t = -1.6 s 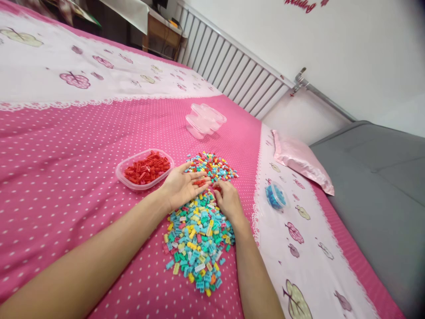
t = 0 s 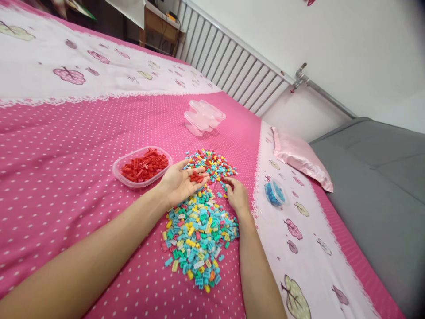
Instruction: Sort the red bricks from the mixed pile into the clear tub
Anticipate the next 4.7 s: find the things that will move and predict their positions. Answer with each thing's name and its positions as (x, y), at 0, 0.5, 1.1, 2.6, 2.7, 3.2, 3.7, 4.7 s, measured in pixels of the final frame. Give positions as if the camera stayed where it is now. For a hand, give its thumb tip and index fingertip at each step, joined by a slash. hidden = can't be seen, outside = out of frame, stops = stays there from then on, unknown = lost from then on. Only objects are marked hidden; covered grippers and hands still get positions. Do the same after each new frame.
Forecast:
handful of red bricks: (197, 178) (196, 178) (196, 178) (198, 178) (194, 176) (195, 177) (203, 182) (118, 137)
left hand: (190, 162)/(205, 169) (190, 162)/(205, 169) (190, 161)/(205, 169) (192, 165)/(206, 169) (190, 163)/(203, 166) (189, 162)/(203, 166) (197, 164)/(212, 172) (92, 111)/(127, 121)
right hand: (229, 185)/(223, 178) (228, 184)/(221, 173) (226, 184)/(219, 177) (222, 180)/(215, 174) (216, 184)/(208, 178) (215, 185)/(212, 181) (224, 176)/(223, 168) (219, 181)/(217, 174)

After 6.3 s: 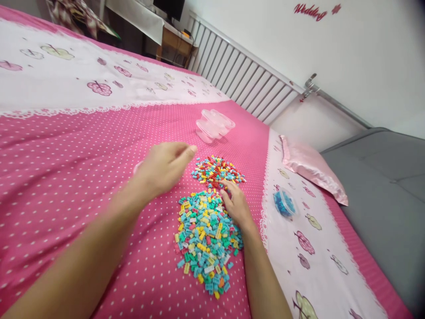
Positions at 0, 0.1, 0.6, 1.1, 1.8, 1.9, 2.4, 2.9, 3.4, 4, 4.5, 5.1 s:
left hand: (192, 149)/(193, 156) (214, 172)/(211, 181) (214, 201)/(213, 198) (212, 203)/(215, 199) (211, 204)/(218, 202) (211, 207)/(219, 204) (205, 208)/(213, 205) (201, 221)/(207, 210) (186, 235)/(196, 220) (170, 230)/(176, 204) (174, 224)/(180, 200) (173, 224)/(178, 198)
right hand: (223, 191)/(218, 182) (221, 192)/(216, 182) (218, 192)/(212, 187) (216, 194)/(210, 183) (219, 194)/(209, 191) (219, 194)/(208, 192) (221, 198)/(207, 193) (224, 213)/(210, 211) (247, 273)/(247, 257) outside/(250, 313) outside/(251, 315) (241, 252)/(237, 242)

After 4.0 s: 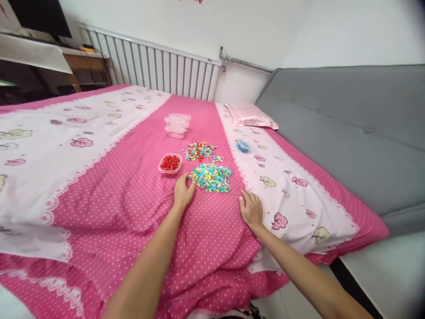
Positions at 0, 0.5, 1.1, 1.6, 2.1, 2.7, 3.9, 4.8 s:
left hand: (194, 181)/(189, 174) (194, 180)/(189, 172) (194, 180)/(188, 172) (195, 178)/(189, 171) (198, 170)/(192, 165) (199, 169)/(196, 165) (188, 167)/(190, 166) (183, 167)/(191, 165)
right hand: (241, 198)/(242, 191) (242, 197)/(242, 190) (228, 175)/(225, 173) (227, 178)/(226, 175) (229, 172)/(227, 171) (209, 158)/(204, 158) (205, 160)/(204, 160) (201, 159)/(198, 157)

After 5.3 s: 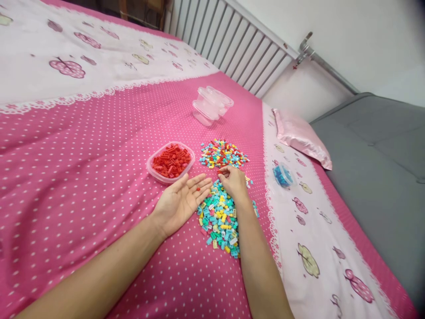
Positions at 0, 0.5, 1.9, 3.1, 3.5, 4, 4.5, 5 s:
right hand: (220, 174)/(218, 172) (218, 174)/(216, 170) (221, 172)/(214, 158) (227, 172)/(214, 164) (222, 173)/(219, 164) (223, 174)/(219, 169) (224, 173)/(219, 167) (218, 176)/(210, 167)

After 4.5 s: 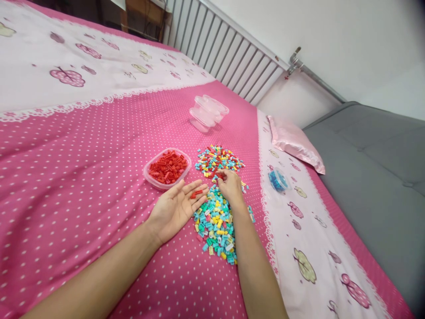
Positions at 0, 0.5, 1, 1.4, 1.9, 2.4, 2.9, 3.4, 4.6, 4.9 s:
right hand: (221, 179)/(216, 173) (214, 182)/(206, 173) (221, 175)/(217, 166) (209, 179)/(210, 175) (213, 178)/(212, 177) (211, 179)/(208, 177) (218, 174)/(214, 163) (216, 176)/(213, 167) (215, 177)/(211, 168) (218, 174)/(209, 170)

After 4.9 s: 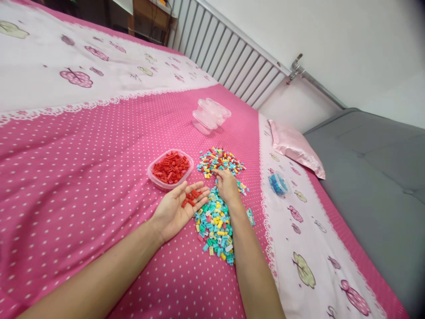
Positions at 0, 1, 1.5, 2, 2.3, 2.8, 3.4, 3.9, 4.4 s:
right hand: (220, 176)/(211, 171) (220, 175)/(212, 173) (213, 176)/(209, 172) (216, 175)/(213, 172) (223, 170)/(221, 167) (207, 184)/(200, 177) (210, 178)/(207, 177) (210, 176)/(205, 164) (211, 176)/(203, 165)

